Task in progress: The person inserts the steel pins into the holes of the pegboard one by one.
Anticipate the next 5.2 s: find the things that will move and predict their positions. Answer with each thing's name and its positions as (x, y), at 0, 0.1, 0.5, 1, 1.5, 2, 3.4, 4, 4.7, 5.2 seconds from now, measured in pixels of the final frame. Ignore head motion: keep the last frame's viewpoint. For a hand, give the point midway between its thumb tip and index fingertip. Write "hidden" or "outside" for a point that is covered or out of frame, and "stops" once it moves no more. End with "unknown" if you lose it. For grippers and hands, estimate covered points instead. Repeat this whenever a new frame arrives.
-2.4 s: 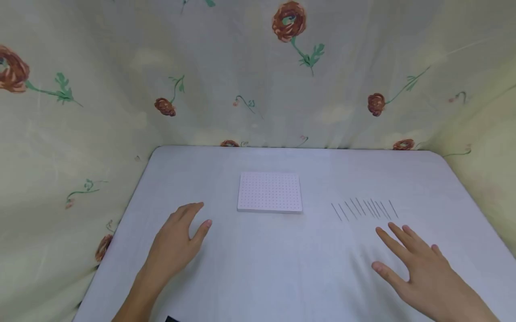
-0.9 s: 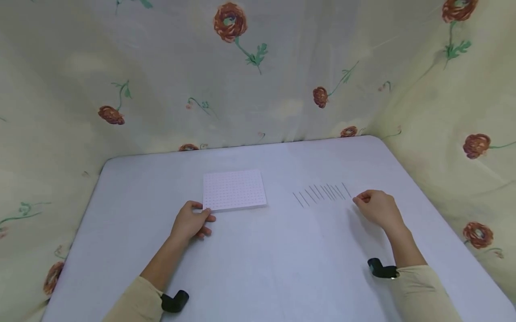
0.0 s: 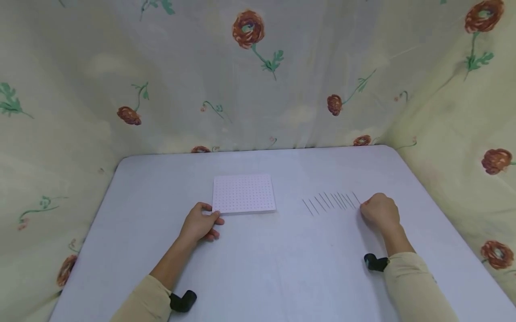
thin steel pin: (356, 198) (356, 198) (355, 198) (359, 200) (358, 192) (346, 187) (325, 183) (314, 183) (274, 177) (247, 178)
right hand: (365, 207) (365, 207) (362, 206) (365, 206) (361, 197) (353, 188) (329, 178) (321, 178) (281, 169) (253, 171)

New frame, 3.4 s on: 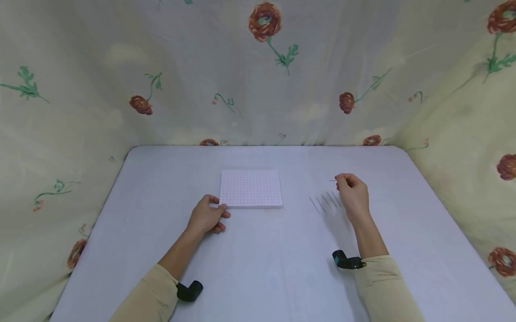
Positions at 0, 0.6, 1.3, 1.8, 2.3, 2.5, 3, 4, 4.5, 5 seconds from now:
thin steel pin: (333, 181) (322, 180) (282, 173) (255, 172) (245, 180) stops
right hand: (337, 176) (329, 176) (289, 165) (261, 166) (251, 173) (250, 175) (250, 177) (250, 179) (261, 177) (304, 176)

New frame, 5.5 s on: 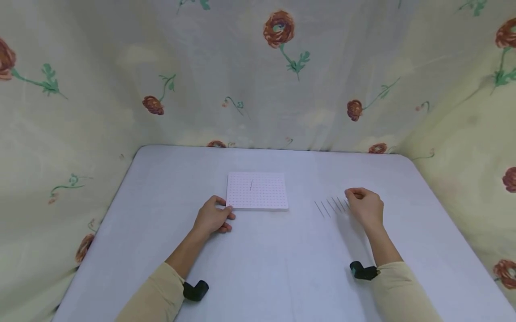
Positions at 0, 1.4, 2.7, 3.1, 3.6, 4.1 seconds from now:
thin steel pin: (363, 207) (363, 207) (366, 188) (359, 186) (348, 190) (346, 195)
right hand: (347, 189) (368, 213) (367, 194) (366, 187) (359, 185) (352, 187)

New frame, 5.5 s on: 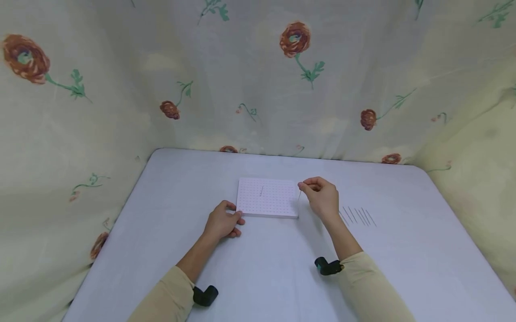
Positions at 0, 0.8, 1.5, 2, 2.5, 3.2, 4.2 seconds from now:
thin steel pin: (300, 194) (273, 189) (265, 191) stops
right hand: (304, 183) (278, 179) (271, 184) (270, 186) (269, 187) (309, 186) (386, 222)

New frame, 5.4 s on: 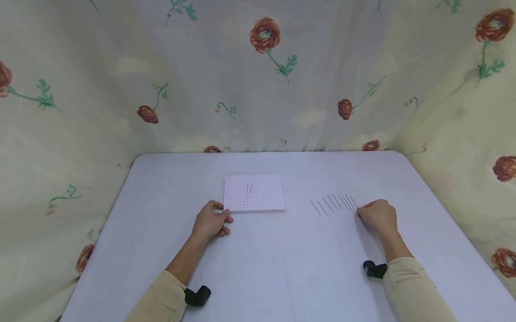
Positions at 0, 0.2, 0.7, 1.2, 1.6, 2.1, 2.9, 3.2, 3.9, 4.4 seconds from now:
thin steel pin: (355, 203) (355, 203) (354, 202) (355, 202) (354, 189) (340, 182) (335, 189) (327, 185) (296, 181) (278, 180)
right hand: (362, 210) (359, 210) (359, 210) (361, 208) (357, 193) (348, 182) (340, 177) (331, 174) (301, 170) (283, 169)

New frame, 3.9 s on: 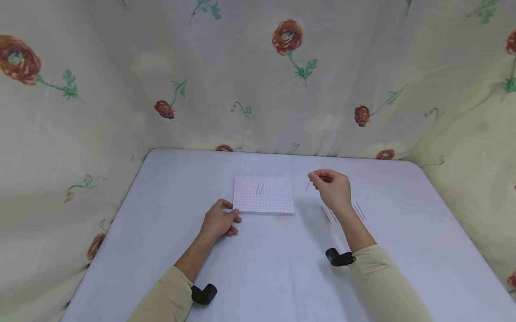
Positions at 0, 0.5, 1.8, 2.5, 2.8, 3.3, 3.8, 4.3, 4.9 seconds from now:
thin steel pin: (308, 185) (289, 184) (264, 188) stops
right hand: (313, 174) (295, 173) (271, 181) (270, 185) (270, 185) (294, 179) (345, 181) (368, 208) (367, 218)

